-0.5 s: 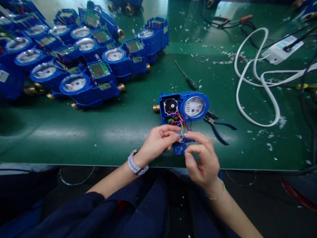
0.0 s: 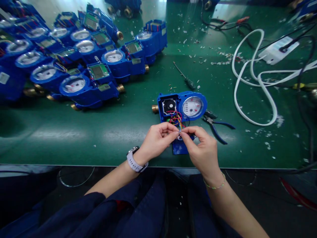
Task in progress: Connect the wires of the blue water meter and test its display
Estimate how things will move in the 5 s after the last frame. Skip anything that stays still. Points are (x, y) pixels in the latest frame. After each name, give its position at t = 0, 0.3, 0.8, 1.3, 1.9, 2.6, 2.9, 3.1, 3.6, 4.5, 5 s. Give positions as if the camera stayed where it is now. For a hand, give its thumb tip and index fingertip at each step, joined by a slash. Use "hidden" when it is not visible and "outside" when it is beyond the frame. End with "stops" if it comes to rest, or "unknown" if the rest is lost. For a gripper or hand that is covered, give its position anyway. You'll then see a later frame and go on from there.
bundle of thin colored wires: (179, 126) (179, 125) (178, 125) (174, 125) (172, 122) (173, 124) (175, 126) (177, 126) (181, 125) (180, 126) (179, 125)
left hand: (181, 134)/(179, 133) (178, 131)/(178, 131) (174, 125)/(171, 129) (175, 130)/(172, 131) (169, 126)/(167, 129) (166, 122)/(163, 127) (157, 124)/(153, 140) (172, 136)/(172, 133) (184, 137)/(179, 138) (185, 139)/(183, 139) (180, 136)/(178, 139)
right hand: (182, 132)/(181, 135) (183, 131)/(182, 134) (183, 131)/(181, 135) (178, 133)/(173, 123) (173, 128)/(170, 131) (177, 130)/(174, 132) (184, 137)/(187, 124) (181, 138)/(185, 126) (185, 134)/(191, 123) (185, 134)/(189, 130) (183, 136)/(185, 134)

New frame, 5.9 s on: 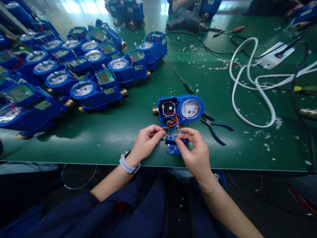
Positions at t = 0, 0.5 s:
right hand: (177, 139)/(179, 130) (202, 142)/(206, 132)

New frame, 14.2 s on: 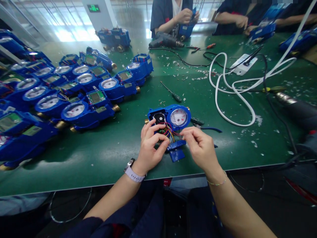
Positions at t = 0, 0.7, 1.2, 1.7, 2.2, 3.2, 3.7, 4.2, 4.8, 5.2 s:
small blue wired module with flap: (176, 147) (176, 147) (176, 148) (175, 150) (175, 151) (174, 156) (174, 156) (174, 156) (174, 156) (177, 154)
right hand: (183, 132)/(181, 137) (187, 130)/(184, 137) (183, 132)/(179, 134) (178, 142)/(176, 140) (179, 140)/(178, 147) (176, 143)/(172, 145) (175, 142)/(173, 144) (173, 147)/(172, 146) (175, 147)/(174, 149) (181, 142)/(179, 146)

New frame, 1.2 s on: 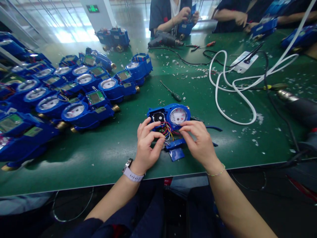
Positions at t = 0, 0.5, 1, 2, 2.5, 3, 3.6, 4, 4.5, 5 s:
small blue wired module with flap: (176, 147) (175, 149) (175, 150) (173, 155) (173, 155) (173, 155) (173, 155) (177, 153) (172, 153) (170, 153)
right hand: (183, 131)/(179, 134) (178, 141)/(176, 139) (179, 139)/(177, 146) (175, 143)/(171, 144) (175, 141)/(172, 144) (173, 147)/(172, 145) (175, 147)/(174, 149) (181, 141)/(178, 145) (174, 147)/(176, 144) (175, 149)/(175, 151)

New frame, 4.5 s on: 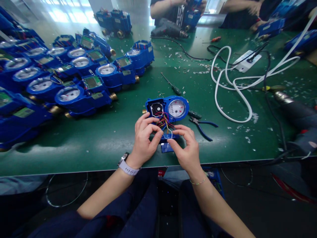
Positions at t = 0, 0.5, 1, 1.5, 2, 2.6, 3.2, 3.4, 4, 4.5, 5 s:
left hand: (161, 131)/(160, 133) (156, 120)/(156, 122) (168, 140)/(166, 138) (170, 139)/(168, 141) (166, 137)/(167, 137) (165, 139)/(165, 142) (163, 138)/(163, 138) (163, 137)/(162, 139) (163, 138)/(163, 139) (162, 137)/(161, 138) (159, 135)/(159, 138)
right hand: (170, 137)/(172, 135) (171, 140)/(171, 142) (168, 137)/(171, 142) (177, 129)/(175, 137) (172, 138)/(170, 133) (166, 137)/(165, 139) (173, 136)/(167, 133) (165, 137)/(162, 138) (166, 136)/(164, 140) (166, 136)/(165, 139) (165, 138)/(166, 137)

